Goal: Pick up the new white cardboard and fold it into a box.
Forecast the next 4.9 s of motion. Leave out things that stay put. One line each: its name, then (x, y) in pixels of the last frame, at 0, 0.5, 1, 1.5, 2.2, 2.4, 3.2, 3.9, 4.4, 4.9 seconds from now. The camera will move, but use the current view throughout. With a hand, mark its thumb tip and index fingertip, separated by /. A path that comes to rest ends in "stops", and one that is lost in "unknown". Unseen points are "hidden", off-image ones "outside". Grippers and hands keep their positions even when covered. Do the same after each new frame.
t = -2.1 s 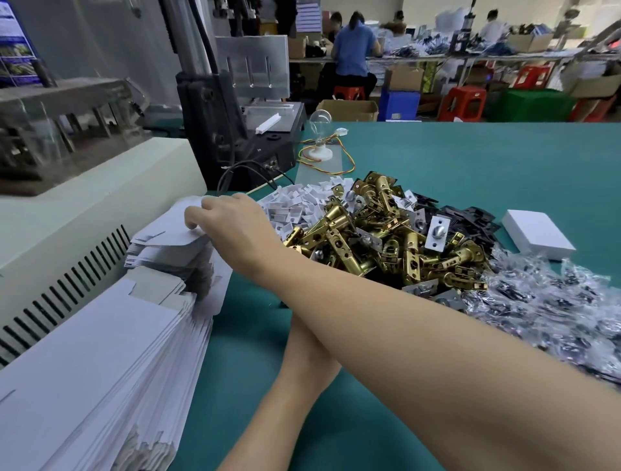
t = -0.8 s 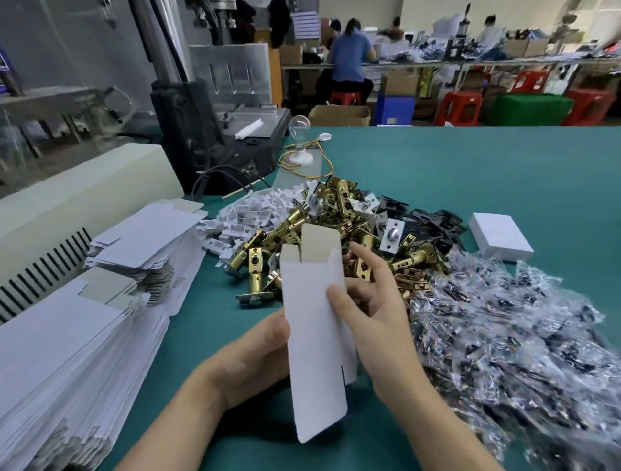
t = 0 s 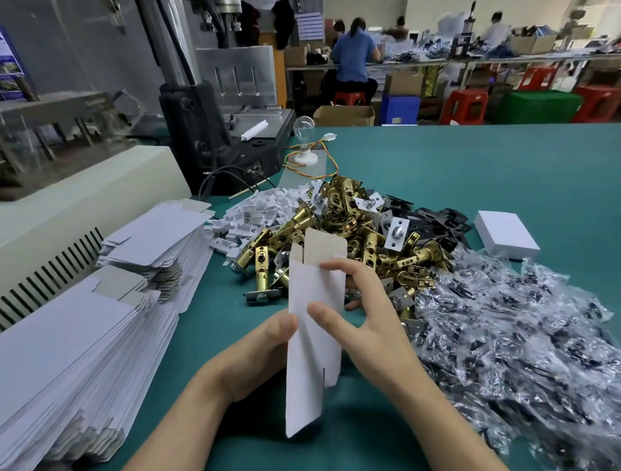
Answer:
white cardboard box: (313, 328) (311, 310) (311, 322) (314, 310) (312, 308) (311, 314) (310, 317) (321, 323) (325, 315) (331, 332)
left hand: (316, 299)/(351, 297) (317, 315)/(349, 297) (332, 323)/(340, 286) (325, 318)/(338, 277) (325, 325)/(328, 291) (327, 324)/(327, 287) (306, 293)/(318, 286) (311, 292)/(313, 294) (299, 285)/(285, 241) (299, 292)/(307, 283)
right hand: (314, 304)/(322, 265) (324, 299)/(340, 285) (333, 290)/(344, 274) (325, 304)/(329, 274) (322, 298)/(332, 270) (330, 294)/(345, 281) (337, 285)/(368, 256) (344, 287)/(338, 279) (345, 279)/(347, 249) (345, 284)/(338, 269)

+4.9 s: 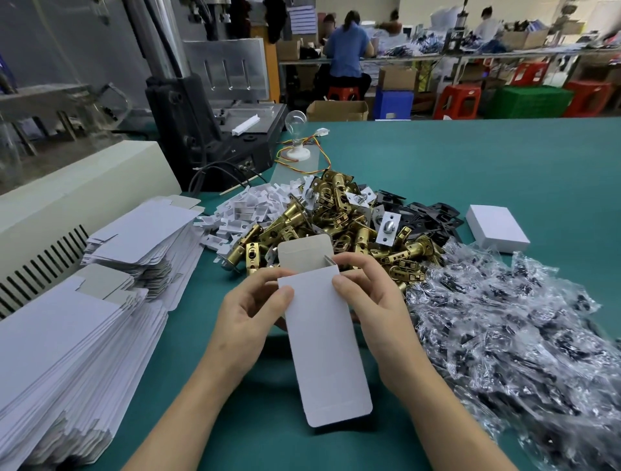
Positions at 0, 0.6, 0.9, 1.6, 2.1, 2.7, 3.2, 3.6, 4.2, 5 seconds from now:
white cardboard box: (321, 328) (316, 342) (317, 346) (329, 360) (321, 351) (323, 353) (326, 354) (323, 360) (326, 363) (334, 359)
left hand: (288, 288)/(297, 279) (292, 294)/(290, 264) (296, 290)/(307, 293) (292, 281)/(306, 297) (290, 294)/(309, 279) (284, 289)/(306, 268) (289, 287)/(305, 273) (288, 287)/(301, 280) (293, 289)/(310, 287) (290, 288)/(309, 284)
right hand: (335, 279)/(328, 264) (328, 278)/(326, 293) (326, 281)/(325, 296) (324, 285)/(320, 285) (313, 301)/(318, 280) (315, 299)/(318, 269) (316, 302)/(317, 275) (308, 310)/(310, 277) (310, 308)/(310, 270) (324, 293)/(327, 280)

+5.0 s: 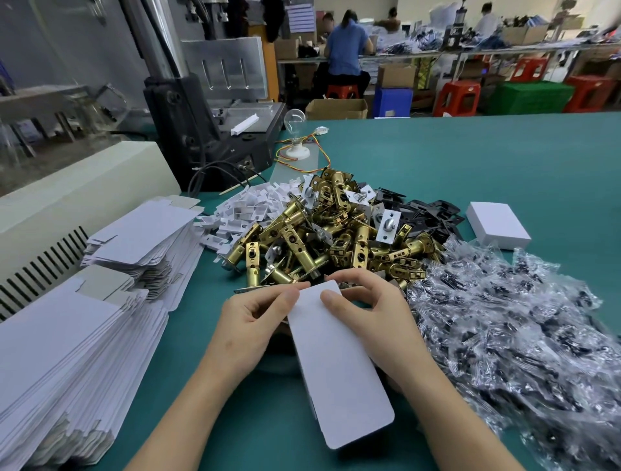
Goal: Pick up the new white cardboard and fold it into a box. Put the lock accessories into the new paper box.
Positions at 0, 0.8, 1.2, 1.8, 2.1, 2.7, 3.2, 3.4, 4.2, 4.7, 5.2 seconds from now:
white cardboard box: (335, 357) (284, 320) (302, 279) (316, 300) (317, 301) (316, 301) (316, 302) (316, 301) (307, 293) stops
brass door latch: (405, 231) (405, 231) (405, 231) (405, 231) (403, 230) (401, 229) (405, 212) (413, 189) (310, 259) hidden hidden
left hand: (291, 287)/(309, 282) (270, 280)/(286, 285) (271, 276)/(287, 283) (309, 317)/(303, 294) (310, 320)/(303, 295) (308, 317)/(303, 296) (310, 317)/(302, 303) (310, 319)/(302, 303) (306, 307)/(295, 294) (307, 309)/(298, 291) (220, 245)/(237, 247)
right hand: (325, 292)/(328, 279) (310, 319)/(295, 275) (309, 304)/(312, 280) (367, 262)/(351, 258) (394, 202)/(392, 201) (394, 227)/(416, 228) (405, 209)/(417, 203) (411, 172)/(432, 166) (310, 223)/(337, 236) (308, 238)/(322, 247) (312, 265)/(308, 253)

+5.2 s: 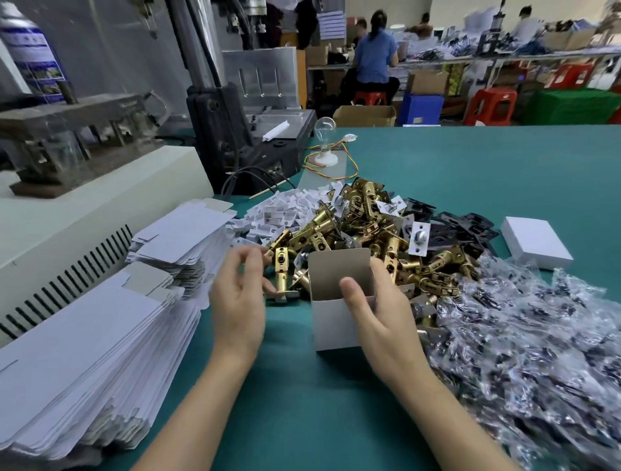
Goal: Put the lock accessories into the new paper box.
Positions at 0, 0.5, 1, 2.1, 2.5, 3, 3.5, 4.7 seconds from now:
white cardboard box: (340, 301) (343, 300) (344, 300) (356, 309) (358, 330) (350, 316) (354, 310) (353, 306)
small white plastic insert: hidden hidden (270, 185) (333, 227) (376, 255) hidden hidden hidden
left hand: (255, 250)/(270, 252) (278, 208)/(276, 200) (270, 183)/(271, 190) (337, 276)/(335, 275) (356, 277)/(374, 270) (342, 286)/(354, 289) (377, 337)/(347, 263) (370, 336)/(372, 305)
right hand: (344, 275)/(340, 263) (360, 269)/(349, 257) (395, 254)/(370, 247) (389, 257)/(364, 274) (389, 261)/(359, 284) (386, 262)/(356, 284) (388, 258)/(368, 283) (442, 204)/(432, 204)

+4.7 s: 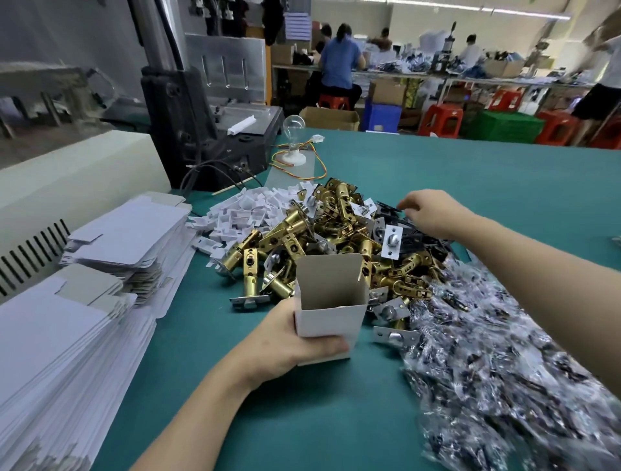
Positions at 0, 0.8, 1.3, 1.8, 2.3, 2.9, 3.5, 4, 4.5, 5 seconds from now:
black strike plate: hidden hidden hidden hidden (397, 218) (406, 209) (399, 199) (338, 249) (329, 294) hidden
left hand: (348, 343)/(349, 309) (348, 338)/(351, 300) (348, 337)/(351, 296) (346, 334)/(351, 292) (344, 336)/(351, 297) (340, 339)/(342, 304) (340, 338)/(339, 301) (342, 345)/(344, 307) (345, 333)/(342, 306) (341, 319)/(333, 290)
right hand: (411, 208)/(401, 208) (406, 212)/(394, 214) (378, 205)/(381, 206) (391, 207)/(393, 213) (396, 217)/(408, 212) (412, 193)/(415, 192) (413, 194)/(416, 200) (352, 227)/(358, 221) (313, 273)/(312, 274) (306, 270)/(303, 276)

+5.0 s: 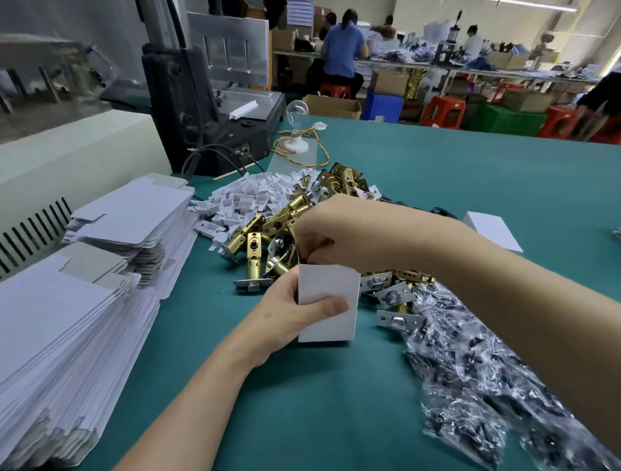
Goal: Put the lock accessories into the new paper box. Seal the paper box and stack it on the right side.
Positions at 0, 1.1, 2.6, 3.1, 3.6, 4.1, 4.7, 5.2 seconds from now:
left hand: (346, 302)/(337, 274) (350, 319)/(346, 290) (305, 250)/(313, 266) (308, 258)/(312, 224) (312, 261)/(322, 260) (317, 261)/(328, 253) (314, 255)/(331, 251) (319, 257)/(329, 249)
right hand: (312, 253)/(308, 258) (447, 242)/(455, 241) (364, 250)/(348, 265) (371, 248)/(350, 266) (366, 244)/(340, 258) (351, 261)/(337, 255) (351, 262)/(335, 254) (349, 268)/(338, 249)

